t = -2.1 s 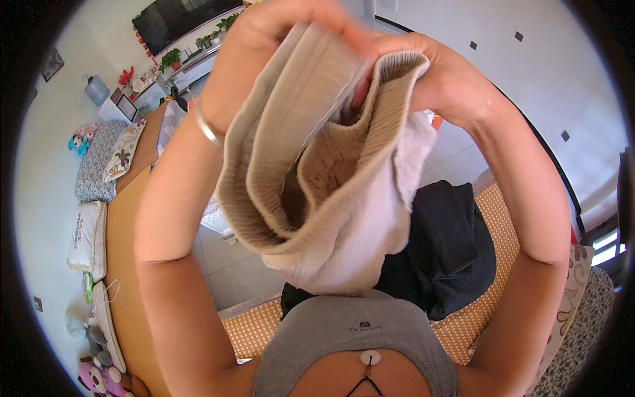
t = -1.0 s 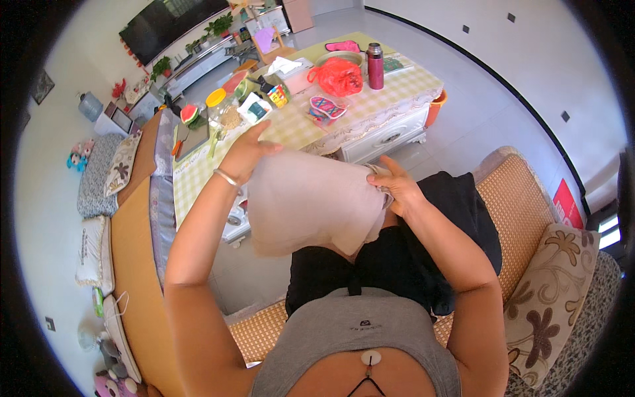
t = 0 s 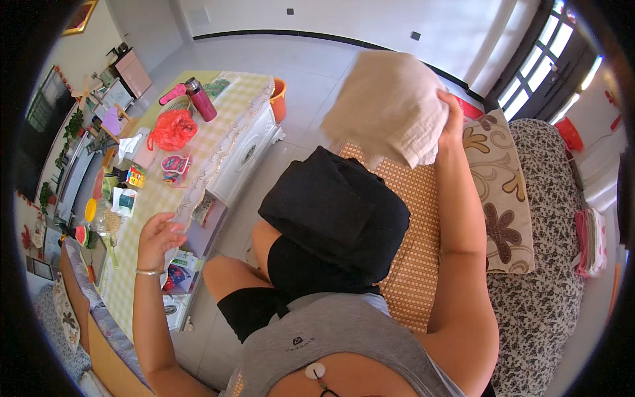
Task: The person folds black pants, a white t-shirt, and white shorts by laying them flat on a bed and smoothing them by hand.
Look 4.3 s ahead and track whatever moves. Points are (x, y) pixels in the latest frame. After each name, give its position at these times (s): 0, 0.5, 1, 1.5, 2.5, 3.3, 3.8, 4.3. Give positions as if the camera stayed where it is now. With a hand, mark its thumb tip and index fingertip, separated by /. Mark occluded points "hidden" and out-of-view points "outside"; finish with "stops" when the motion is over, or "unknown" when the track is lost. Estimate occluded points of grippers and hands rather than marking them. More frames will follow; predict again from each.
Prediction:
beige shorts: (387, 107) (404, 155) stops
white printed t-shirt: hidden hidden outside outside outside outside outside (270, 387)
left hand: (172, 226)/(172, 215) (174, 305)/(175, 304) (222, 370)/(221, 375) (317, 396)/(301, 395) outside outside (332, 391)/(327, 392) (314, 392)/(316, 396)
right hand: (438, 92)/(421, 83) (431, 190)/(441, 188) (426, 170)/(429, 162) (390, 105)/(386, 105) (345, 140)/(340, 135) (342, 135)/(332, 133) (345, 140)/(335, 134) (347, 149)/(334, 141)

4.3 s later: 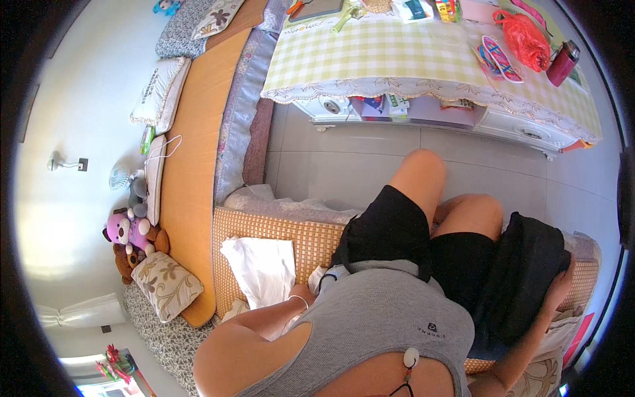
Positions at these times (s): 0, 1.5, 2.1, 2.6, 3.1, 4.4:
white printed t-shirt: (316, 281) (248, 323) (201, 294) (167, 185) (329, 153) (534, 240)
left hand: (312, 291)/(307, 291) (236, 287)/(229, 288) (171, 288)/(168, 292) (133, 181)/(137, 177) (183, 87)/(204, 73) (418, 196)/(425, 185)
right hand: (567, 271)/(574, 253) (572, 264)/(576, 251) (572, 263)/(576, 252) (570, 263)/(574, 254) (491, 218)/(528, 160) (615, 236)/(609, 207)

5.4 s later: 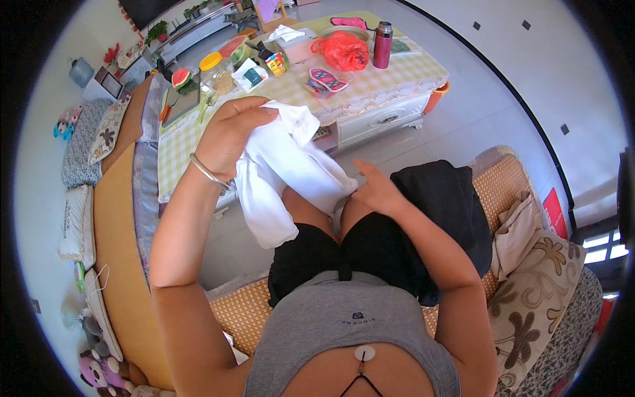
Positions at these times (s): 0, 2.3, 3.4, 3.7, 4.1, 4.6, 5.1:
white printed t-shirt: (288, 169) (373, 227) (353, 230) (351, 229) (356, 227) (356, 226) (357, 205)
left hand: (270, 115)/(279, 108) (259, 276)/(260, 284) (290, 281)/(292, 270) (292, 295)/(298, 262) (292, 279)/(303, 267) (278, 251)/(280, 247) (260, 207)/(270, 206)
right hand: (355, 191)/(356, 161) (471, 222)/(468, 228) (431, 252)/(418, 242) (454, 259)/(433, 241) (454, 251)/(436, 234) (452, 244)/(437, 234) (425, 157)/(418, 164)

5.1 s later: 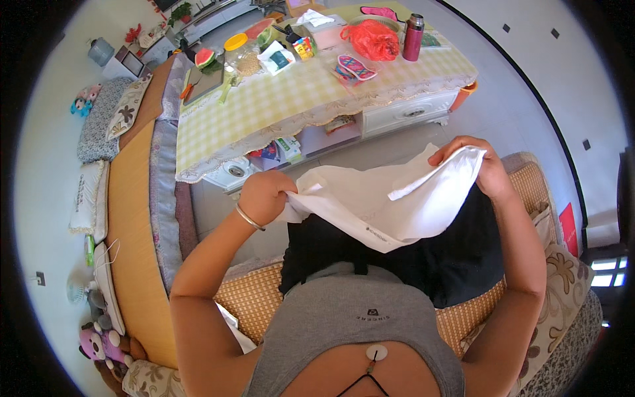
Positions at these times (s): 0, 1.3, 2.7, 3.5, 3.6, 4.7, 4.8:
white printed t-shirt: (382, 198) (368, 179) (294, 39) (304, 185) (310, 185) (343, 137) (350, 138)
left hand: (281, 191)/(292, 191) (338, 126)/(355, 120) (175, 26)/(169, 9) (232, 178)/(263, 166) (254, 189)/(284, 189) (267, 74)/(257, 67) (285, 76)/(275, 62)
right hand: (457, 157)/(448, 162) (408, 118)/(389, 117) outside (367, 143)/(342, 149) (355, 163)/(338, 171) (398, 86)/(393, 86) (413, 81)/(403, 82)

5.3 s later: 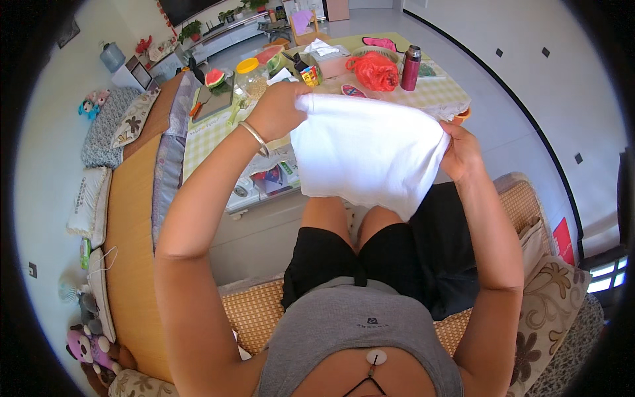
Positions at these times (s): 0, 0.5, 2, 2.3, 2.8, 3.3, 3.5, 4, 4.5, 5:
white printed t-shirt: (365, 151) (335, 154) (363, 166) (355, 168) (333, 175) (425, 233) (533, 224) (552, 232) (478, 265) (478, 265)
left hand: (310, 115)/(309, 97) (314, 88)/(317, 81) (310, 135)/(322, 101) (299, 128)/(304, 110) (377, 123)/(391, 107) (333, 132)/(336, 125) (305, 154)/(307, 153) (247, 208)/(247, 211) (176, 273)/(172, 277) (211, 340)/(210, 340)
right hand: (441, 122)/(430, 116) (411, 173)/(410, 160) (442, 158)/(423, 152) (422, 177)/(415, 168) (378, 216)/(376, 167) (489, 222)/(479, 181) (554, 223)/(551, 198) (513, 281)/(525, 271) (530, 251)/(529, 248) (504, 178)/(501, 174)

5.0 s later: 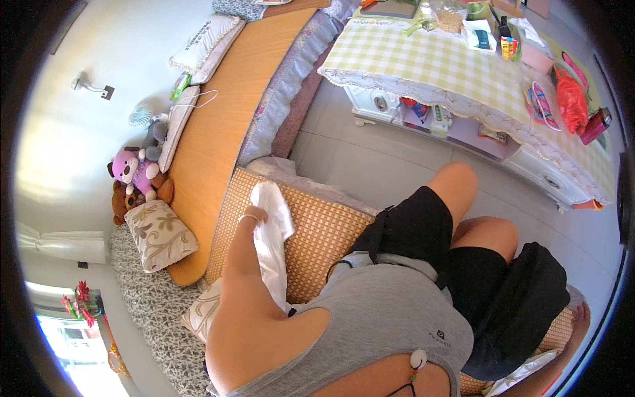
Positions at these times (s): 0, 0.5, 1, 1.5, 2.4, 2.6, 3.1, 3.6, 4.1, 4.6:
large white garment: (272, 238) (326, 235) (323, 224) (315, 211) (281, 210) stops
black garment with white trim: hidden (278, 303) (278, 303) (278, 303) (294, 276) (287, 278) (244, 255) (240, 251) (200, 131) (425, 166)
left hand: (262, 218)/(261, 217) (300, 233)/(293, 231) (294, 234)/(297, 235) (268, 176)/(265, 174) (278, 258)/(268, 256) (242, 247)/(237, 248) (170, 217)/(169, 221) (166, 216)/(162, 217) (190, 90)/(198, 85) (390, 91)/(435, 49)
right hand: (581, 306)/(583, 298) (569, 279)/(571, 268) (548, 270)/(548, 254) (525, 267)/(523, 248) (508, 268)/(506, 250) (507, 269)/(504, 251) (510, 266)/(507, 248) (505, 274)/(504, 256) (483, 266)/(479, 249) (488, 238)/(518, 182)

